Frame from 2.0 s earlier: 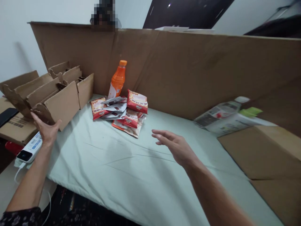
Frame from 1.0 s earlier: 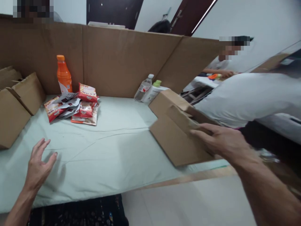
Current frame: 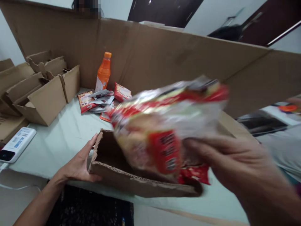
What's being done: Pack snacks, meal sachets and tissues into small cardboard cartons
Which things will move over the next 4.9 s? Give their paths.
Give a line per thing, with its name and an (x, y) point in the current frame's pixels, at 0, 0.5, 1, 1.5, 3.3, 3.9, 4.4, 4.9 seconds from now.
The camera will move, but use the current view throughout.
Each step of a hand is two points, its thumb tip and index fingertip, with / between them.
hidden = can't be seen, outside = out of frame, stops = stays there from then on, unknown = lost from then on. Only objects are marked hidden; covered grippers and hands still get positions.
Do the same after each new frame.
small cardboard carton: (136, 173) (124, 174) (99, 152) (104, 151) (59, 106) stops
small taped cardboard carton: (233, 127) (233, 127) (233, 127) (233, 127) hidden (175, 171) (169, 175) (149, 166)
red and clear rice cracker bag: (162, 129) (102, 111) stops
purple tissue pack: hidden hidden hidden hidden hidden (170, 177) (183, 181) (139, 112)
left hand: (100, 183)/(96, 135) (86, 194)/(85, 143) (74, 169)/(65, 130) (82, 172)/(69, 131) (99, 142)/(94, 125) (128, 182)/(120, 131) (126, 183)/(125, 137) (112, 180)/(107, 136)
right hand: (180, 138)/(177, 141) (115, 104)/(114, 105) (140, 131)/(138, 131) (126, 153)/(122, 154) unknown

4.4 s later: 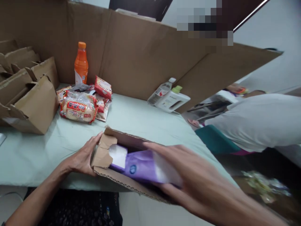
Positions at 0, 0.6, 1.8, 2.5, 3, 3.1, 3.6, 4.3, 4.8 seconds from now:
small taped cardboard carton: (132, 164) (117, 157) (115, 154) (115, 151) (102, 147) (101, 147) (95, 144) (96, 145) (89, 165)
purple tissue pack: (148, 167) (117, 106) (117, 102) stops
purple tissue pack: (118, 157) (118, 157) (117, 115) (119, 114) (119, 114) (119, 114) (119, 114) (120, 119) (110, 127)
left hand: (103, 177)/(102, 132) (90, 177)/(85, 133) (89, 173)/(87, 135) (89, 170)/(82, 133) (79, 165)/(72, 135) (80, 166)/(73, 134) (70, 166)/(68, 127) (76, 161)/(70, 129) (68, 174)/(85, 144)
right hand: (157, 175)/(144, 143) (112, 102)/(114, 96) (120, 117)/(121, 106) (147, 155)/(136, 147) (123, 150)/(119, 138) (125, 152)/(118, 140) (120, 155)/(112, 150) (121, 123)/(126, 114) (120, 144)/(131, 117)

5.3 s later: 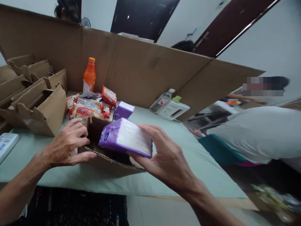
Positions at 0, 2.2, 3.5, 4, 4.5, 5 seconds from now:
small taped cardboard carton: (111, 154) (118, 151) (120, 148) (124, 150) (121, 141) (125, 139)
purple tissue pack: (124, 111) (203, 113) (132, 144) (132, 144) hidden hidden
purple tissue pack: (126, 138) (103, 142) (103, 142) (103, 142) hidden hidden
left hand: (96, 153)/(88, 147) (84, 153)/(97, 148) (82, 157)/(96, 149) (93, 157)/(98, 139) (96, 143)/(100, 132) (95, 142)/(102, 134)
right hand: (131, 146)/(136, 127) (182, 133)/(171, 113) (151, 134)/(142, 133) (141, 149)/(134, 146) (136, 163)/(129, 141) (130, 166)/(121, 142)

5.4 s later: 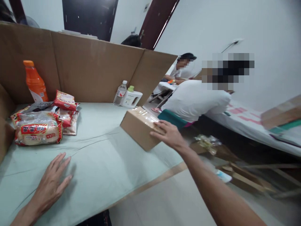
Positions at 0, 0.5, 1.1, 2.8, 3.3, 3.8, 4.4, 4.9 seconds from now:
small cardboard carton: (5, 126) (5, 126) (5, 126) (20, 192) (38, 186) (46, 180) (48, 176) (48, 174)
small taped cardboard carton: (142, 127) (144, 112) (132, 120) stops
red and clear rice cracker bag: (38, 129) (38, 129) (38, 129) (98, 94) (48, 168) (45, 166) stops
left hand: (69, 173)/(71, 158) (71, 179)/(75, 166) outside outside outside/(13, 210) outside (15, 201)/(19, 200) (23, 185)/(18, 171)
right hand: (150, 132)/(151, 125) (152, 112)/(153, 107) (69, 183)/(61, 177) (107, 141)/(104, 135) (67, 160)/(70, 163) (61, 152)/(60, 151) (89, 147)/(89, 142) (81, 138)/(80, 132)

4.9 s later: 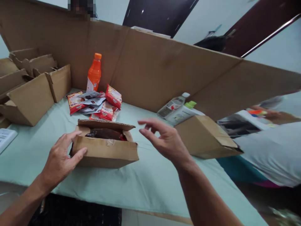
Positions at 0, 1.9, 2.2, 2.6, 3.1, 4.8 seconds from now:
small cardboard carton: (28, 102) (28, 102) (28, 102) (36, 110) (107, 146) (117, 153)
small cardboard carton: (106, 148) (245, 176) stops
red snack bag: (113, 97) (113, 97) (113, 97) (113, 97) (113, 97) (158, 91)
left hand: (83, 147)/(82, 135) (98, 164)/(101, 155) (38, 115)/(25, 99) (30, 117)/(30, 116) (78, 162)/(83, 166) (76, 156)/(81, 163)

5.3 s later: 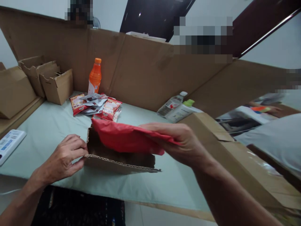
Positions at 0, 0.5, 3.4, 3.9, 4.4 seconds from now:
small cardboard carton: (121, 157) (115, 158) (118, 145) (126, 148) (125, 145)
red snack bag: (132, 137) (109, 144) (115, 151) stops
silver meal sachet: (92, 97) (92, 97) hidden hidden (120, 146)
left hand: (84, 154)/(87, 159) (81, 152)/(86, 158) (101, 156)/(98, 159) (91, 157)/(98, 159) (95, 162)/(107, 154)
right hand: (140, 134)/(132, 136) (128, 147)/(129, 151) unknown

